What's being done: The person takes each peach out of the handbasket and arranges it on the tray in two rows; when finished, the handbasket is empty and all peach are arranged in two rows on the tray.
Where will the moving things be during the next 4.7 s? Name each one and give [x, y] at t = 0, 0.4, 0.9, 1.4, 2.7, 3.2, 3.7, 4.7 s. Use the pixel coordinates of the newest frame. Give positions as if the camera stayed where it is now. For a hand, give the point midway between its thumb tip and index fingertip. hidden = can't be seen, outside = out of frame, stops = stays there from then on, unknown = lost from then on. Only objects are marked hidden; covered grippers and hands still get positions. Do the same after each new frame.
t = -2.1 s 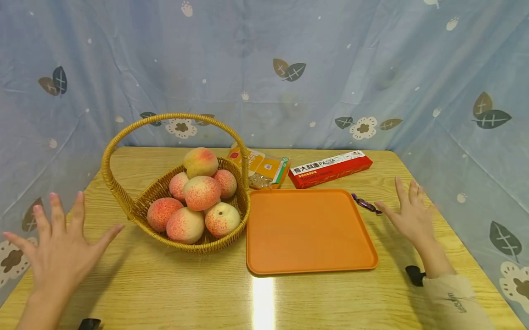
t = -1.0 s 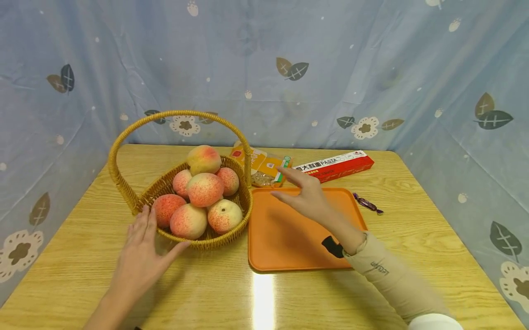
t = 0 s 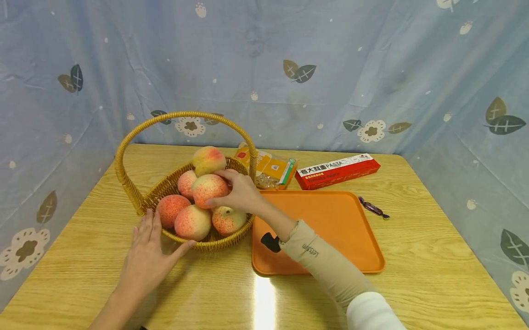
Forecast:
pink and cream peach: [210, 191] [210, 191] [228, 184] [260, 180] [269, 190] stops
right hand: [210, 188] [210, 189] [229, 182] [264, 179] [270, 188] [266, 191] [267, 193] [262, 192]

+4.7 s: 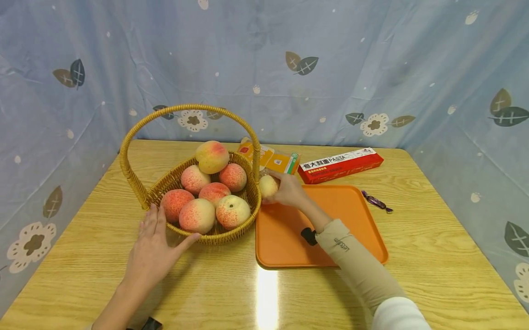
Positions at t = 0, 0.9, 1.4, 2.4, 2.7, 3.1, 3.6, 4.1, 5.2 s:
cream peach with red speckles and stem: [233, 212] [233, 212] [233, 212] [231, 211] [231, 211] [237, 195] [258, 183] [286, 183] [301, 188]
right hand: [265, 186] [273, 181] [247, 196] [228, 212] [228, 211] [237, 192] [259, 179] [289, 179] [302, 185]

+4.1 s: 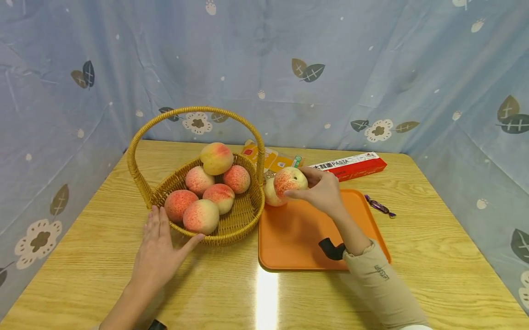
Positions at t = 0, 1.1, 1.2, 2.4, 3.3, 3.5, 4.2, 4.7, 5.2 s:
cream peach with red speckles and stem: [290, 184] [304, 190] stops
pink and cream peach: [201, 217] [201, 217] [201, 217] [201, 217] [201, 217] [201, 217] [199, 217] [202, 214] [222, 196]
right hand: [293, 181] [306, 187] [305, 188] [304, 180] [224, 213] [209, 216] [196, 217] [201, 216] [225, 195]

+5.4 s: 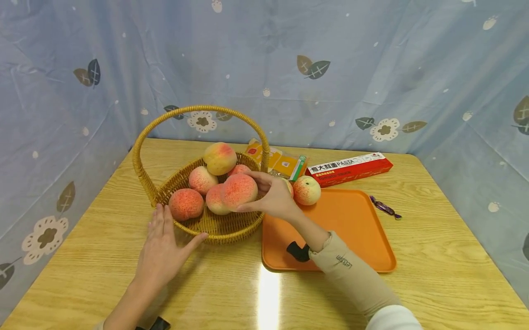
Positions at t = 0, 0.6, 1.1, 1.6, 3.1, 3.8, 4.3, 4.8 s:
pink and cream peach: [239, 192] [277, 186] [311, 183] [336, 181] [335, 191] stops
right hand: [241, 190] [282, 184] [318, 181] [342, 178] [341, 188] [342, 189] [338, 189] [341, 186]

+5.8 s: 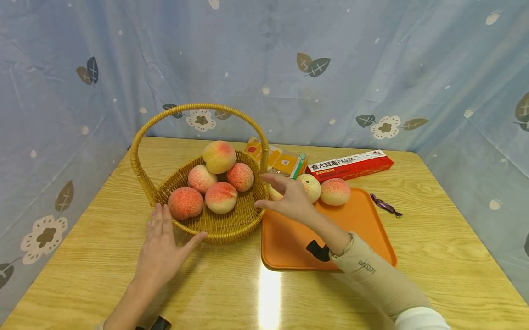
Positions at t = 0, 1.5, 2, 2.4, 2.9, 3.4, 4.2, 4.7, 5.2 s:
pink and cream peach: [221, 197] [220, 198] [221, 197] [220, 193] [228, 192] [248, 190] [285, 190] [310, 192] [332, 193]
right hand: [260, 189] [217, 195] [219, 194] [218, 189] [226, 189] [246, 188] [287, 189] [313, 190] [336, 190]

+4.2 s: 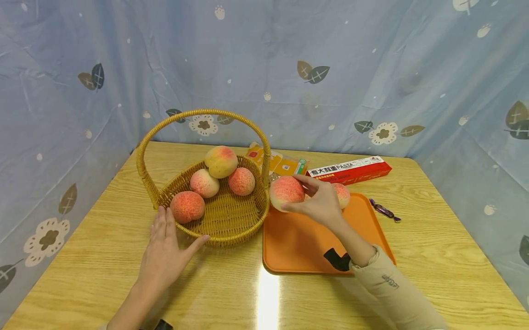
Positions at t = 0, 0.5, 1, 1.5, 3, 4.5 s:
pink and cream peach: [287, 193] [310, 195] [332, 197] [360, 191] [361, 195] [362, 196]
right hand: [288, 192] [313, 193] [336, 194] [364, 187] [367, 189] [232, 163]

